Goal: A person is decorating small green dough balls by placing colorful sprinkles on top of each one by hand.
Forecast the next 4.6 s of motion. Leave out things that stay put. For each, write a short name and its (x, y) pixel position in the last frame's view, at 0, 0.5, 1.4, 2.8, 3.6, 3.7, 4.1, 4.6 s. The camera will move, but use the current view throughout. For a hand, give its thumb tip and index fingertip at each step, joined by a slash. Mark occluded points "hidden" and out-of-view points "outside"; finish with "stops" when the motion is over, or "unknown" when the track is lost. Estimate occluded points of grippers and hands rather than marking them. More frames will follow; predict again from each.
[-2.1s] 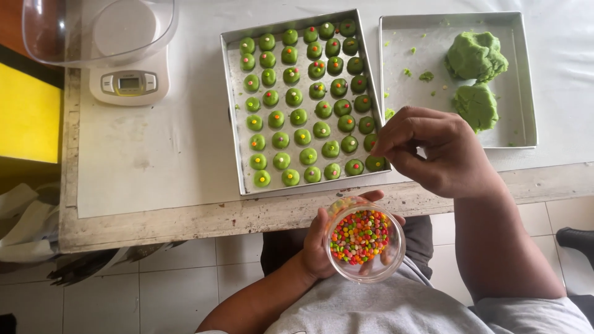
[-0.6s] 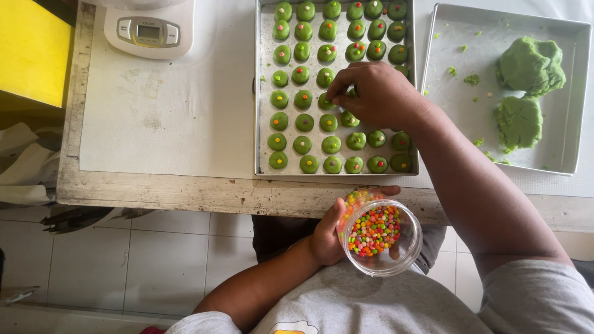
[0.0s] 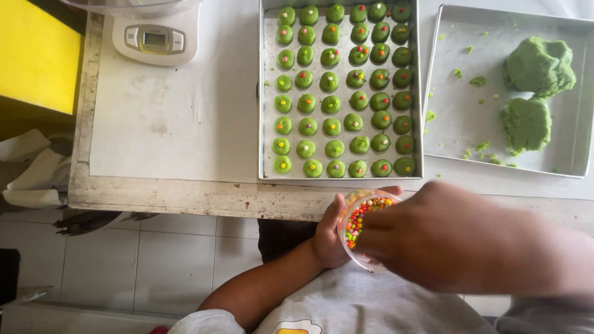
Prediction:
right hand: (383, 253)/(378, 251) (378, 236)/(375, 241) (368, 248)/(374, 239) (331, 93)/(328, 92) (333, 95)/(329, 95) (333, 94)/(327, 91) (332, 99)/(328, 91) (369, 149)/(375, 162)

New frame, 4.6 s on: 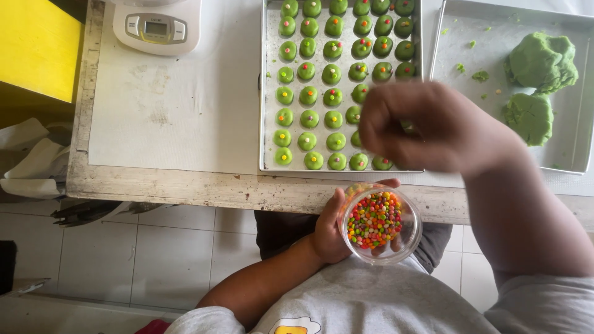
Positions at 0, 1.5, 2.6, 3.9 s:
right hand: (374, 138)/(379, 152) (378, 107)/(368, 97) (369, 107)/(368, 109) (381, 227)/(376, 238)

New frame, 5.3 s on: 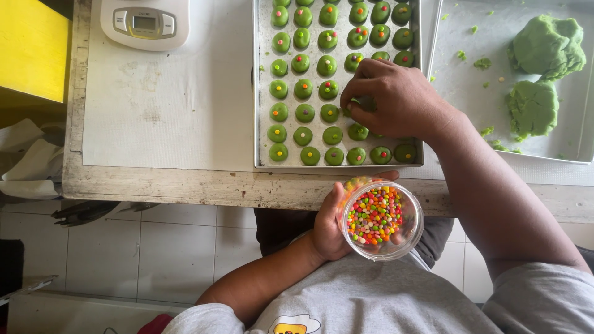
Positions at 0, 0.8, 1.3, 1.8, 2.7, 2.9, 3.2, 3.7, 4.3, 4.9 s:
left hand: (338, 184)/(397, 179) (337, 176)/(395, 176) (336, 176)/(394, 175) (334, 182)/(395, 179) (333, 182)/(391, 187) (333, 180)/(390, 183) (333, 181)/(397, 210) (337, 178)/(389, 179) (335, 181)/(389, 200) (333, 173)/(392, 191)
right hand: (350, 106)/(344, 105) (380, 216)/(375, 225) (371, 222)/(366, 224) (336, 137)/(328, 133) (310, 131)/(298, 120) (314, 129)/(296, 119) (339, 167)/(335, 176) (375, 212)/(378, 229) (358, 204)/(360, 206) (298, 147)/(302, 145)

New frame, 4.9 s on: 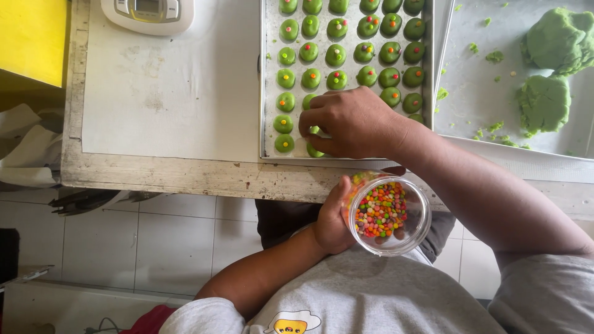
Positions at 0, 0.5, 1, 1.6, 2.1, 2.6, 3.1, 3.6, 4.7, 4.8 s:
left hand: (344, 164)/(404, 183) (342, 170)/(397, 180) (348, 170)/(405, 171) (345, 172)/(392, 184) (342, 167)/(409, 175) (344, 167)/(410, 178) (346, 173)/(407, 171) (349, 169)/(406, 170) (343, 167)/(409, 175) (344, 165)/(411, 175)
right hand: (307, 137)/(312, 135) (310, 133)/(307, 128) (392, 221)/(376, 216) (384, 217)/(390, 220) (353, 124)/(355, 122) (350, 119)/(354, 120) (386, 111)/(376, 100) (391, 204)/(391, 217) (334, 115)/(339, 116) (334, 117)/(340, 118)

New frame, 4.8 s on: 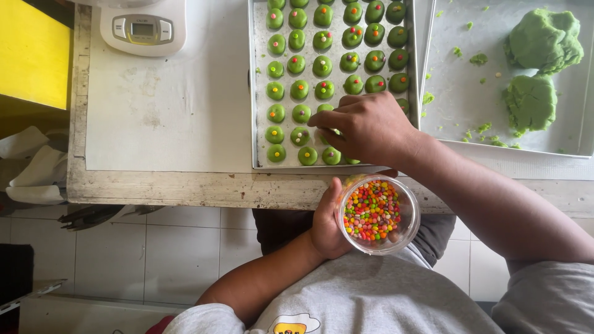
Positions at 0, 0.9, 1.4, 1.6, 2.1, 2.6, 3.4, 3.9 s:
left hand: (332, 172)/(399, 180) (336, 177)/(394, 175) (333, 177)/(390, 174) (334, 176)/(392, 173) (333, 178)/(393, 176) (333, 179)/(393, 175) (330, 179)/(395, 197) (337, 175)/(387, 186)
right hand: (320, 126)/(326, 127) (377, 231)/(383, 238) (367, 224)/(366, 229) (361, 234)/(365, 230) (312, 92)/(307, 93) (299, 90)/(292, 88) (354, 139)/(346, 160) (373, 213)/(383, 227)

